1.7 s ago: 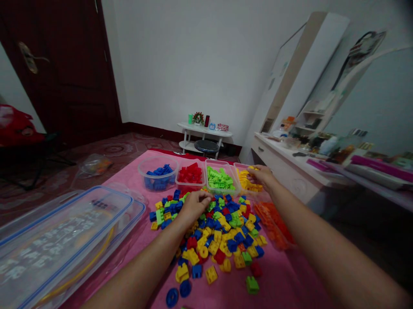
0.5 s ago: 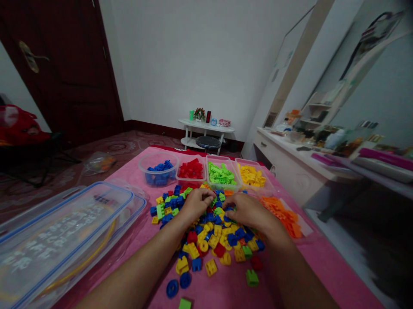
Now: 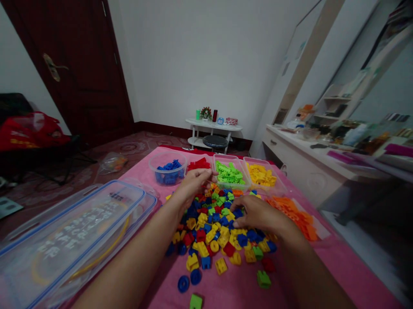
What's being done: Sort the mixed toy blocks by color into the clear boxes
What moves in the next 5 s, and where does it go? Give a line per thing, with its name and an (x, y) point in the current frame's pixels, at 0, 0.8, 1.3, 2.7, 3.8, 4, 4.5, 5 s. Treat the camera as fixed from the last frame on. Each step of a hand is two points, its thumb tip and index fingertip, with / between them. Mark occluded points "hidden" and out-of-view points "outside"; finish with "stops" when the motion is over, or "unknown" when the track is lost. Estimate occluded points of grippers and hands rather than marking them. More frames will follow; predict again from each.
long yellow block: hidden hidden hidden hidden (240, 206) (237, 195) (228, 186) (227, 196)
small yellow block: hidden hidden hidden hidden (220, 185) (216, 189) (220, 193) hidden
left hand: (214, 170)/(218, 175) (205, 190)/(204, 191) (220, 183)/(224, 187) (186, 160)/(187, 153) (221, 188)/(222, 181) (219, 182)/(219, 177) (223, 171)/(227, 185) (225, 171)/(234, 184)
right hand: (237, 224)/(232, 212) (229, 206)/(230, 201) (218, 199)/(219, 194) (250, 180)/(247, 176) (247, 212)/(241, 200) (241, 206)/(238, 197) (229, 196)/(228, 190) (224, 199)/(220, 196)

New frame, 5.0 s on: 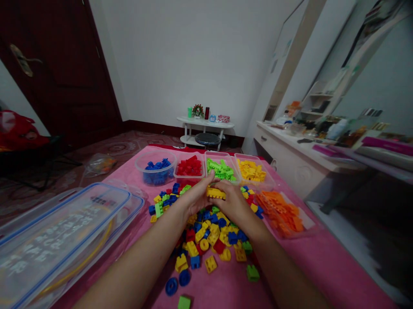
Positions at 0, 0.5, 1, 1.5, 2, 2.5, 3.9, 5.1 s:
long yellow block: (216, 193) (245, 162) hidden hidden hidden hidden hidden hidden
left hand: (214, 168)/(223, 180) (207, 171)/(208, 171) (200, 187)/(205, 186) (200, 191)/(205, 186) (202, 196)/(209, 193) (213, 186)/(209, 183) (215, 183)/(214, 184) (209, 178)/(212, 178)
right hand: (213, 196)/(209, 193) (240, 167)/(241, 171) (222, 179)/(221, 177) (221, 192)/(218, 190) (225, 197)/(219, 193) (223, 192)/(219, 187) (217, 194)/(206, 183) (222, 178)/(221, 169)

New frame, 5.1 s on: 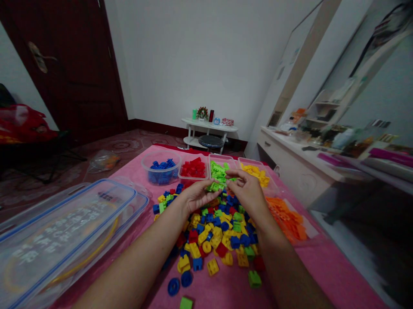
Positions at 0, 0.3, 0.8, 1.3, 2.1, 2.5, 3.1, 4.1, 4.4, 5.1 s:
bunch of green blocks: (217, 185) (209, 177) hidden hidden hidden hidden hidden hidden hidden hidden
small orange block: hidden hidden hidden hidden hidden hidden hidden hidden (234, 194) (274, 186)
left hand: (214, 181)/(217, 181) (210, 168)/(210, 167) (230, 155)/(230, 154) (206, 188)/(210, 184) (202, 192)/(207, 188) (215, 186)/(214, 188) (216, 179)/(214, 184) (220, 204)/(218, 200) stops
right hand: (227, 182)/(226, 173) (258, 165)/(257, 161) (265, 167)/(263, 162) (240, 199)/(229, 192) (229, 196)/(221, 189) (224, 195)/(220, 187) (215, 194)/(215, 180) (236, 198)/(227, 192) (238, 195)/(235, 193) (279, 188)/(276, 184)

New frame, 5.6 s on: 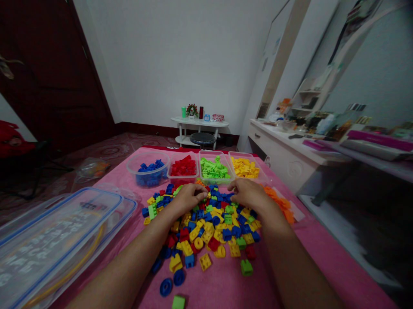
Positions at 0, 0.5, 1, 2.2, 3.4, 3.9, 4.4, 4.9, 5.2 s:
small blue block: hidden hidden (223, 186) (198, 183) hidden hidden hidden hidden hidden
left hand: (207, 195)/(208, 197) (200, 181)/(203, 184) (194, 174)/(203, 180) (200, 179)/(206, 179) unknown
right hand: (234, 197)/(229, 191) (224, 195)/(217, 190) (219, 190)/(218, 184) (201, 194)/(199, 189) (218, 176)/(215, 175) (212, 182)/(208, 181) (202, 198)/(196, 184) (206, 197)/(200, 197) (203, 197)/(199, 193)

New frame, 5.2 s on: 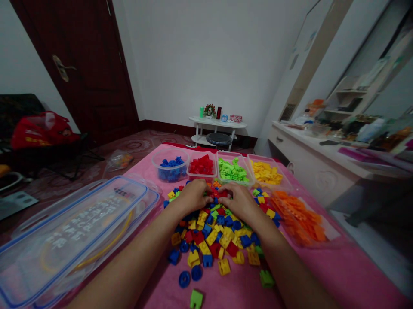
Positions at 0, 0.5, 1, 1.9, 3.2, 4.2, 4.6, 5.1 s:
bunch of red blocks: (219, 195) (214, 188) (203, 170) hidden hidden hidden hidden hidden
left hand: (213, 199)/(212, 198) (217, 175)/(222, 183) (205, 162)/(208, 162) (213, 219)/(219, 206) (213, 194)/(216, 192) (221, 195)/(223, 191) (228, 195)/(230, 184) (225, 199)/(232, 193)
right hand: (222, 198)/(218, 193) (221, 191)/(216, 176) (230, 181)/(227, 174) (241, 197)/(235, 196) (237, 196)/(232, 190) (228, 195)/(227, 189) (261, 181)/(262, 180) (269, 192)/(265, 190)

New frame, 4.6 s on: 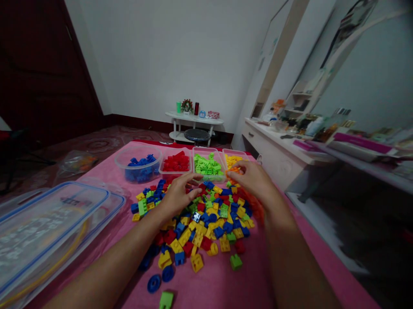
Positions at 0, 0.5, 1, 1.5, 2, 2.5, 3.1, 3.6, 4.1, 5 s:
bunch of yellow blocks: hidden hidden hidden (221, 178) (215, 178) (203, 182) (179, 183) hidden hidden (195, 186)
left hand: (200, 190)/(203, 179) (199, 194)/(205, 187) (199, 199)/(204, 195) (207, 207)/(213, 203) (207, 219)/(212, 214) (199, 183)/(201, 183) (184, 180)/(188, 173) (191, 182)/(192, 179) (192, 195)/(192, 193) (187, 166)/(200, 172)
right hand: (230, 174)/(232, 172) (238, 183)/(235, 181) (221, 192)/(226, 190) (220, 182)/(219, 175) (215, 183)/(213, 176) (209, 187)/(206, 182) (213, 191)/(207, 187) (216, 186)/(214, 182) (213, 193)/(208, 189) (196, 189)/(189, 185)

